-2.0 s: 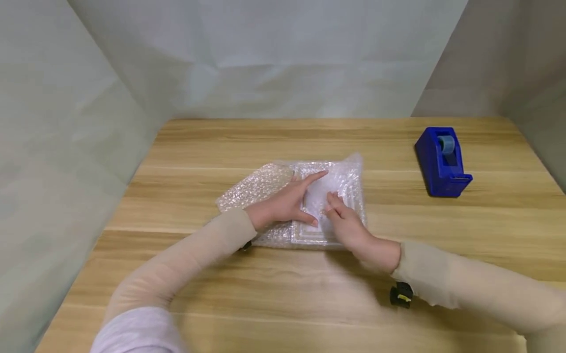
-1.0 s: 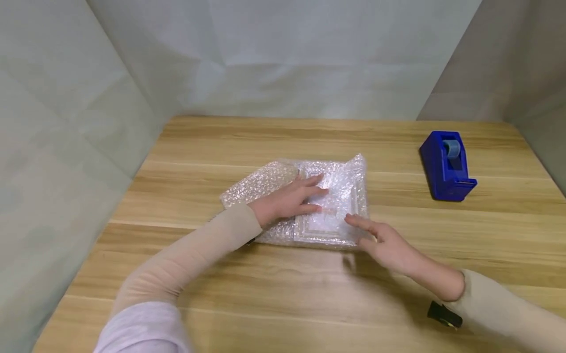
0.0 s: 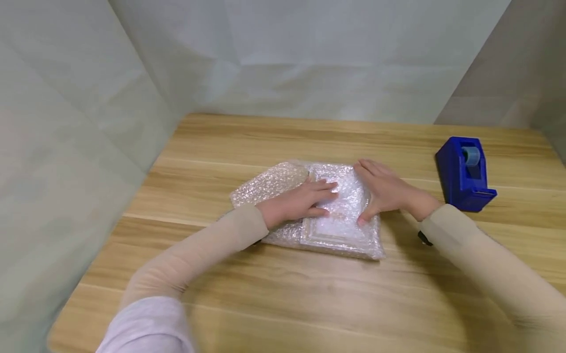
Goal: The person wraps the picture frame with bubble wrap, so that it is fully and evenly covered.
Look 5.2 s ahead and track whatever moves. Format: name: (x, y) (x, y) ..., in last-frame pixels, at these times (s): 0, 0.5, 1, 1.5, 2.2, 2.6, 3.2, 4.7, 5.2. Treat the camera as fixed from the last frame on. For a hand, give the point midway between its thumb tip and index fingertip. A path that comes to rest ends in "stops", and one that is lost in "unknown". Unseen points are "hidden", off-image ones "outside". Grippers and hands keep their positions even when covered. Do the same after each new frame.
bubble wrap sheet: (311, 207) (311, 206) (311, 203) (311, 203) (310, 201) (309, 200) (314, 202) (334, 203) (337, 203)
right hand: (349, 194) (342, 201) (337, 210) stops

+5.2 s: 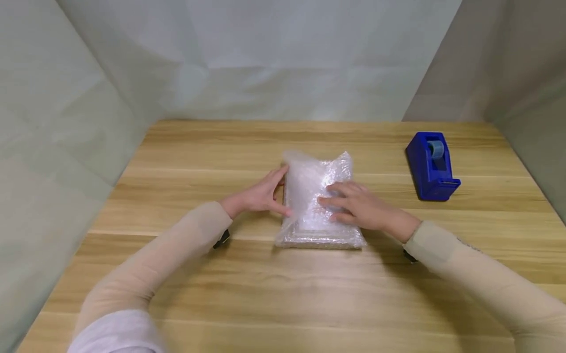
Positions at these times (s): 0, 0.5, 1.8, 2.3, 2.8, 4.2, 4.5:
left hand: (280, 188) (285, 188) (289, 191) (289, 192) (288, 191) (319, 228) (323, 228)
right hand: (316, 210) (320, 203) (333, 202) (325, 201) (331, 214) (336, 209) (339, 209)

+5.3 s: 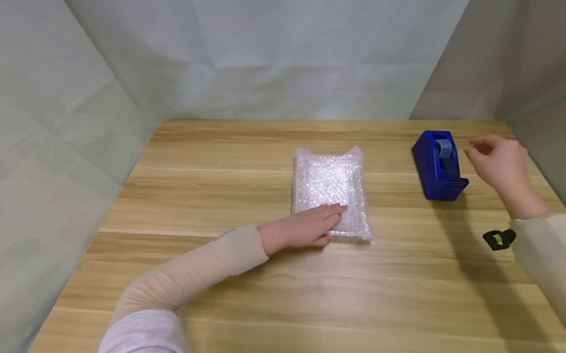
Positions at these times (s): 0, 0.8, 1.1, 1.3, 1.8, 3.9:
strip of clear tape: hidden (452, 169) (457, 180) (460, 186) (469, 205) hidden
right hand: (459, 145) (445, 169) unknown

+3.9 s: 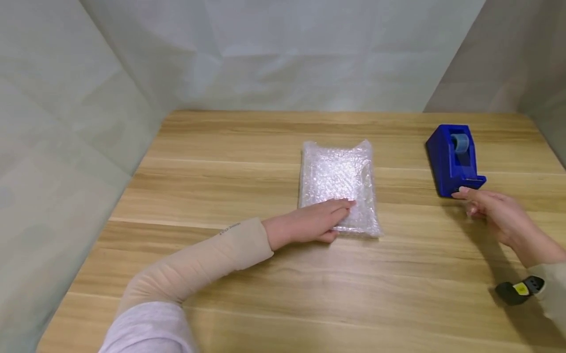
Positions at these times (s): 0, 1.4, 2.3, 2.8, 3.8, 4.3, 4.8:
strip of clear tape: hidden (404, 188) (368, 183) (363, 187) (361, 190) stops

